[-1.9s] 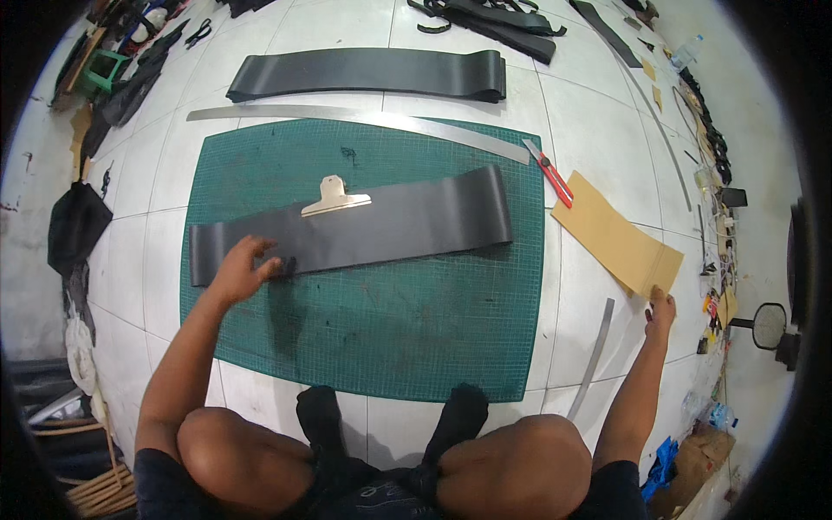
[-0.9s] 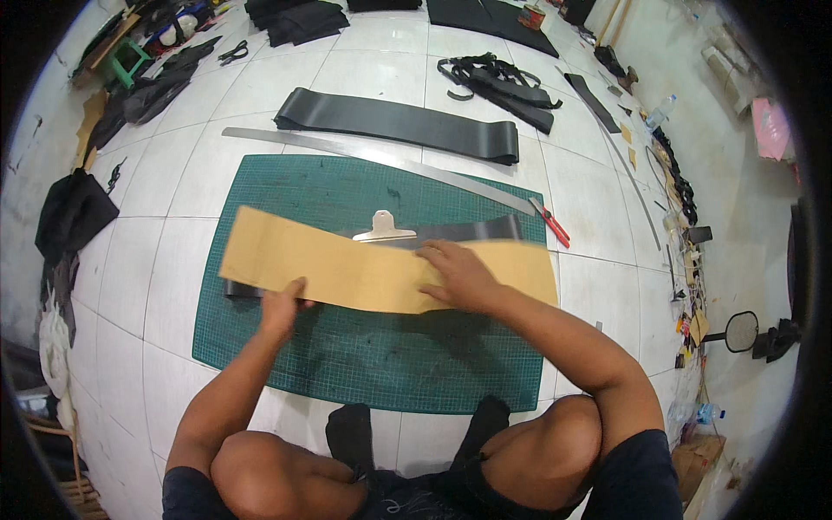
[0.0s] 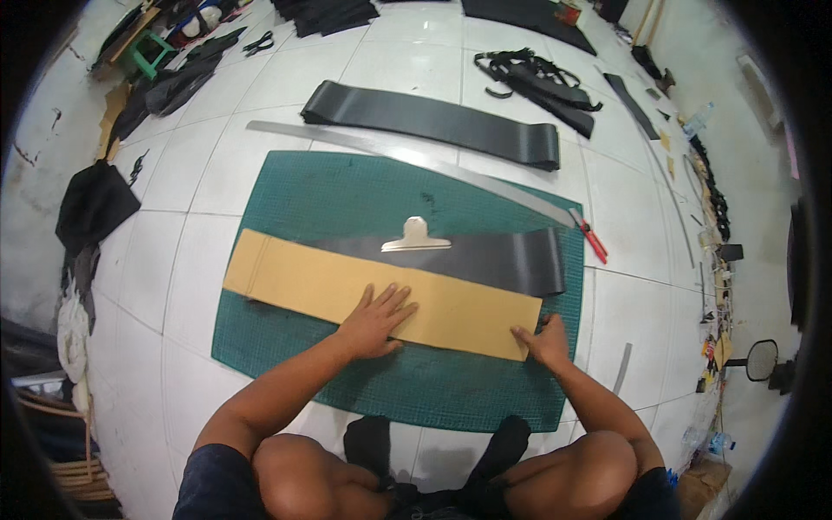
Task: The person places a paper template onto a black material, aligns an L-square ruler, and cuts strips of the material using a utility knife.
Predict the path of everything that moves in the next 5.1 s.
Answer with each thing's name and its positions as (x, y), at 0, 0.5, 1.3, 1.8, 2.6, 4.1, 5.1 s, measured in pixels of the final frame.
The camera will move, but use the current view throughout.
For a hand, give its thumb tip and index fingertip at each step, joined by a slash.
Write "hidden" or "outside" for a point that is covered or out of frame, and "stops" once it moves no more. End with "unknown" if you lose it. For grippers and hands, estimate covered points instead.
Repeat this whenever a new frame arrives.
tan paper template: (383, 295) (409, 284) (417, 272) (413, 272) (413, 272) (387, 271) (388, 272)
left hand: (397, 343)/(415, 305) (414, 328)/(414, 289) (422, 312)/(425, 280) (423, 313)/(421, 279) (420, 314)/(418, 279) (324, 272)/(294, 247) (313, 273)/(286, 249)
right hand: (517, 330)/(545, 323) (542, 271)/(553, 264) (553, 267)/(562, 253) (554, 270)/(562, 252) (556, 270)/(563, 256) (466, 322)/(466, 289) (471, 322)/(464, 291)

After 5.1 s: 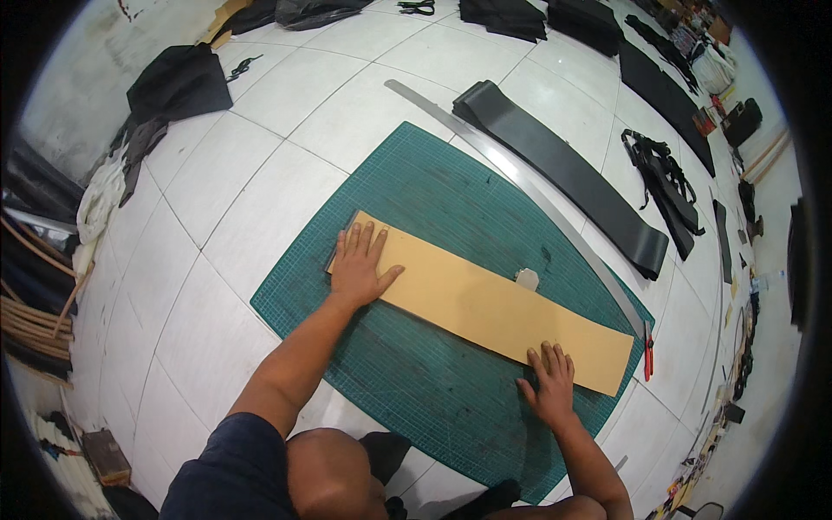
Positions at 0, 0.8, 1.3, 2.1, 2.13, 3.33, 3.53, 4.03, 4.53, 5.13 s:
tan paper template: (476, 304) (489, 312) (494, 316) (493, 312) stops
left hand: (400, 268)/(382, 229) (378, 268)/(363, 229) (379, 265)/(369, 227) (394, 267)/(377, 228) (394, 266)/(377, 228) (461, 303)/(475, 264) (461, 303)/(474, 266) (469, 300)/(467, 272) (486, 293)/(478, 270) (489, 298)/(482, 274)
right hand: (523, 383)/(533, 353) (530, 369)/(549, 342) (569, 364)/(588, 345) (501, 366)/(513, 339) (500, 366)/(513, 338) (502, 370)/(512, 339) (501, 370)/(512, 339) (500, 371)/(510, 339) (504, 366)/(514, 340) (517, 263)/(522, 273)

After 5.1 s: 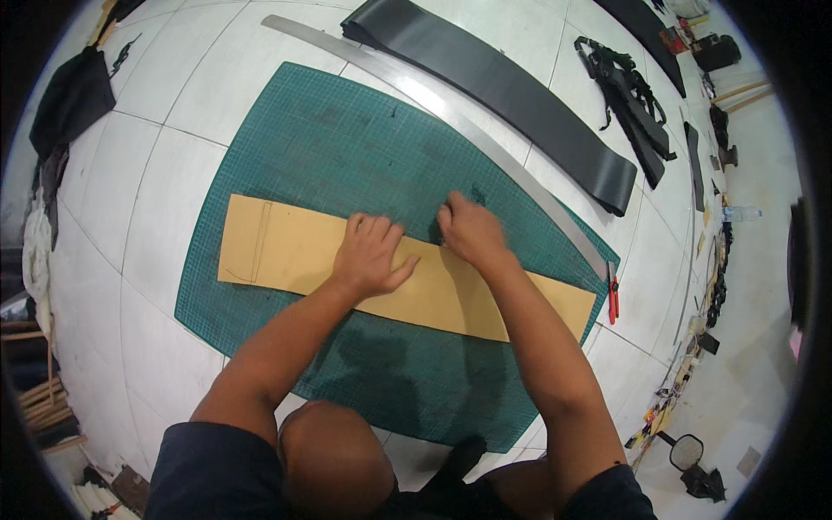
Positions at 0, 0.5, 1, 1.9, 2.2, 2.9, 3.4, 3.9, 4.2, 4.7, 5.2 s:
metal bulldog clip: (445, 234) (449, 210) (449, 247) (432, 248) (450, 246) stops
left hand: (413, 260)/(401, 233) (410, 261)/(399, 235) (411, 258)/(399, 229) (396, 250)/(396, 223) (378, 258)/(365, 214) (297, 259)/(263, 217) (283, 251)/(254, 209) (326, 231)/(322, 178) (534, 317)/(558, 270) (538, 324)/(562, 278) (541, 327)/(563, 280)
right hand: (445, 210)/(453, 219) (476, 151)/(470, 173) (452, 185)/(454, 206) (445, 257)/(454, 235) (455, 320)/(453, 287) (553, 319)/(563, 296) (544, 317)/(555, 289) (595, 378)/(603, 367) (557, 389)/(562, 381) (582, 348)/(590, 339) (587, 293)/(599, 282)

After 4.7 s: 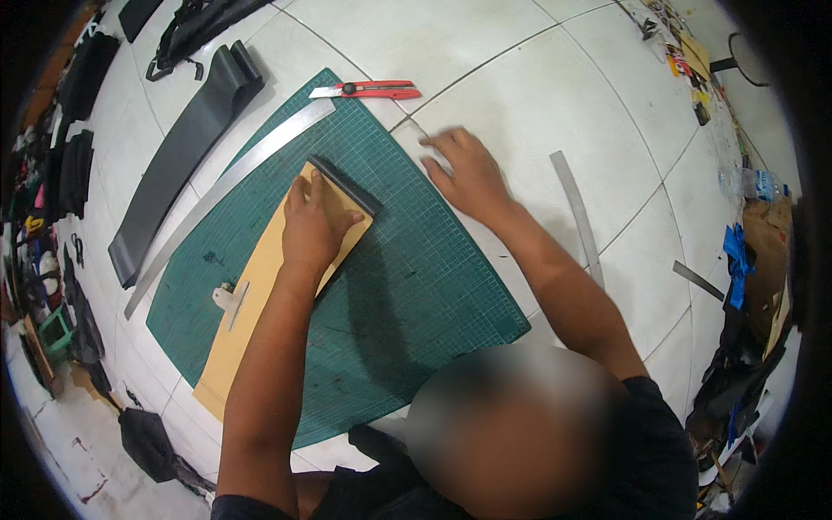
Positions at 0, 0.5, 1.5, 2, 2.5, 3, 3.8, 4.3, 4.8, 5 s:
red utility knife: (369, 90) (361, 101) (469, 161) stops
short steel ruler: (584, 225) (584, 225) (586, 259) (584, 196) (442, 191) stops
left hand: (360, 218)/(313, 171) (363, 217)/(316, 170) (368, 234)/(308, 172) (380, 234)/(323, 181) (344, 243)/(303, 208) (321, 268)/(279, 246) (321, 267)/(280, 244) (344, 194)/(330, 166) (361, 190)/(337, 165) (365, 197)/(330, 167)
right hand: (427, 163)/(426, 141) (369, 122)/(365, 97) (597, 322)/(609, 314) (594, 311)/(594, 311) (502, 287)/(502, 283) (361, 266)/(344, 236) (316, 234)/(303, 194) (321, 239)/(307, 192) (327, 247)/(317, 203) (381, 273)/(371, 256)

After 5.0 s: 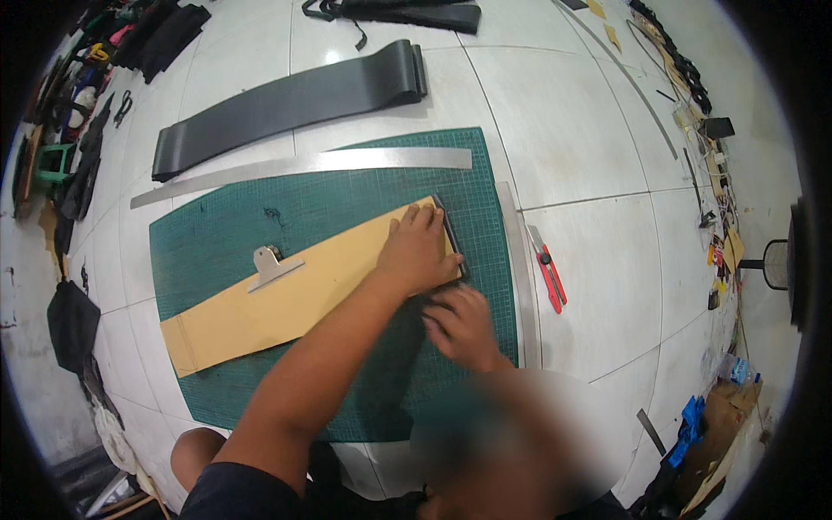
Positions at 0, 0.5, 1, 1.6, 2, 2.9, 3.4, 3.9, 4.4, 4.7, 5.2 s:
short steel ruler: (523, 279) (518, 285) (475, 273) (463, 276) (465, 277) (464, 289) (463, 292) (464, 297) stops
left hand: (458, 253)/(440, 210) (458, 268)/(440, 208) (449, 269)/(440, 210) (448, 274)/(430, 208) (450, 275)/(426, 207) stops
right hand: (436, 322)/(437, 304) (519, 373)/(535, 370) (492, 367)/(503, 347) (488, 366)/(495, 347) (489, 313)/(495, 290) (458, 253)/(444, 216) (453, 253)/(440, 218) (452, 250)/(439, 218) (452, 249)/(439, 216) (453, 249)/(439, 217) (446, 256)/(437, 216)

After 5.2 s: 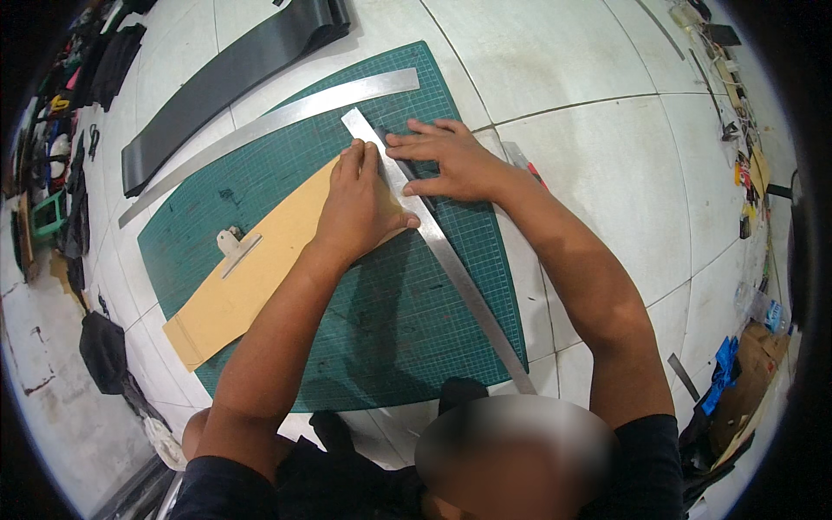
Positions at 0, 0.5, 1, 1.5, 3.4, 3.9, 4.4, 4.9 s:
red utility knife: (526, 166) (526, 166) (526, 166) (526, 166) (478, 222) (446, 177) (385, 136) (374, 140)
short steel ruler: (438, 247) (437, 244) (436, 243) (441, 246) (436, 232) (433, 230) (438, 240) (445, 249)
left hand: (413, 224)/(368, 142) (412, 227)/(366, 147) (412, 227)/(367, 146) (416, 225)/(372, 142) (425, 228)/(379, 144) (425, 231)/(380, 145) (406, 210)/(377, 145) (401, 198)/(380, 146)
right hand: (406, 196)/(388, 152) (408, 200)/(391, 158) (407, 199)/(390, 155) (410, 195)/(393, 154) (512, 211)/(508, 199) (467, 197)/(481, 194) (417, 183)/(432, 169) (409, 186)/(421, 174)

